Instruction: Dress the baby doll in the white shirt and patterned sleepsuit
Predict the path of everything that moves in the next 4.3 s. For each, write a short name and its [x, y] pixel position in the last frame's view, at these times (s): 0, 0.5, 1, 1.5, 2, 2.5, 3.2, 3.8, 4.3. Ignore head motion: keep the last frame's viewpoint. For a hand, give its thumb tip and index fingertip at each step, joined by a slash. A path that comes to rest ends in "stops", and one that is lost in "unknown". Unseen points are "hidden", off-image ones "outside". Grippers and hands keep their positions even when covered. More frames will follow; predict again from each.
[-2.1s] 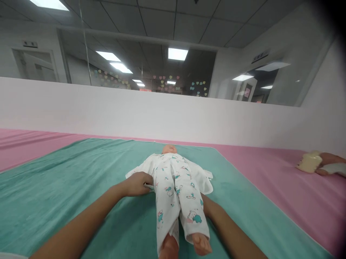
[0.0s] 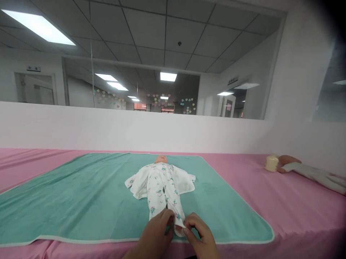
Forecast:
patterned baby pants: [164, 191] [165, 193] [164, 195] [163, 190] [164, 195] [164, 194] [161, 180] [162, 179] [158, 189]
left hand: [169, 226]/[173, 224] [172, 244]/[174, 250] [158, 230]/[160, 233] [151, 229]/[155, 218] [134, 241]/[150, 221] [141, 238]/[139, 248] [154, 167]/[157, 166] [155, 164]/[153, 166] [149, 172]/[151, 169]
right hand: [185, 226]/[188, 233] [184, 243]/[186, 252] [185, 247]/[185, 253] [163, 224]/[158, 226] [162, 247]/[158, 252] [164, 242]/[161, 236] [168, 167]/[167, 166] [169, 165]/[170, 169] [177, 171]/[177, 171]

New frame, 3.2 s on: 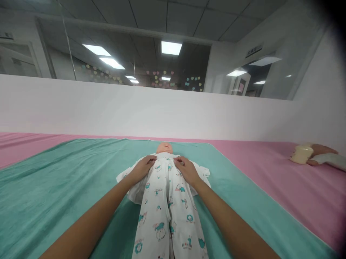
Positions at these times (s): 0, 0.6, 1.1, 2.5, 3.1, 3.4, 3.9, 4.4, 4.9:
patterned baby pants: [168, 198] [168, 194] [166, 226] stops
white patterned baby shirt: [137, 189] [137, 189] [140, 191] [154, 181] [156, 173] [154, 177] stops
left hand: [155, 160]/[158, 159] [156, 155]/[153, 159] [149, 166]/[151, 162] [148, 164]/[150, 160] [157, 171]/[163, 164] [155, 171]/[159, 167] [156, 170]/[160, 166] [158, 171]/[163, 166] [155, 170]/[157, 171]
right hand: [175, 161]/[173, 159] [176, 156]/[177, 162] [186, 164]/[186, 164] [182, 165]/[179, 161] [161, 155]/[162, 162] [154, 156]/[155, 157] [163, 150]/[163, 150] [158, 149]/[158, 154] [167, 149]/[165, 150]

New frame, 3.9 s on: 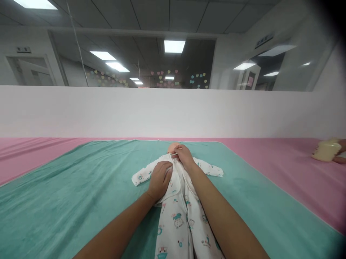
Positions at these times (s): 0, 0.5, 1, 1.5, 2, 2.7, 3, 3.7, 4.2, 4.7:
white patterned baby shirt: [175, 176] [175, 177] [175, 176] [176, 174] [172, 165] [180, 169] [181, 171] [179, 170] [175, 168] [179, 166]
left hand: [171, 170]/[174, 166] [172, 171]/[177, 167] [170, 170]/[171, 171] [173, 175]/[178, 170] [185, 197]/[190, 187] [179, 193]/[181, 196] [186, 200]/[185, 204] [186, 201]/[182, 208] [179, 191]/[176, 200] [179, 177]/[180, 175]
right hand: [175, 150]/[175, 150] [170, 150]/[170, 155] [179, 149]/[177, 150] [181, 149]/[178, 150] [182, 160]/[178, 159] [197, 193]/[200, 196] [198, 190]/[201, 196] [194, 192]/[193, 189] [183, 181]/[184, 179] [184, 171]/[184, 176]

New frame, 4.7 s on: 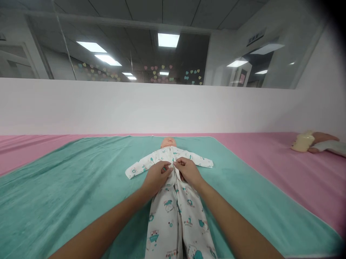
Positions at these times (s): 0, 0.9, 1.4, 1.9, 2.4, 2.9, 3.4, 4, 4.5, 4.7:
right hand: [175, 163]/[176, 167] [176, 162]/[177, 170] [174, 164]/[175, 173] [175, 165]/[175, 170] [173, 171]/[173, 167] [172, 171]/[174, 167] [175, 176]/[173, 168] [175, 169]/[174, 169] stops

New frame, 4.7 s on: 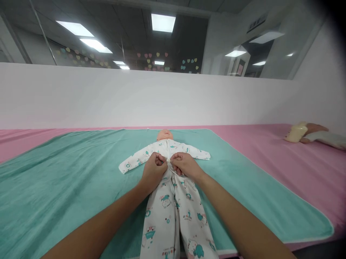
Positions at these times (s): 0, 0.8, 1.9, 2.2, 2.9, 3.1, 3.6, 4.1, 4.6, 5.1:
left hand: [166, 163]/[163, 162] [161, 159]/[165, 149] [162, 158]/[166, 148] [162, 158]/[166, 148] [162, 158]/[167, 149] [162, 158]/[168, 150] stops
right hand: [172, 162]/[171, 162] [178, 152]/[177, 152] [171, 147]/[171, 148] [168, 149]/[169, 148] [169, 150]/[168, 148] [168, 150]/[168, 148] [168, 149]/[168, 148] [168, 151]/[168, 148] stops

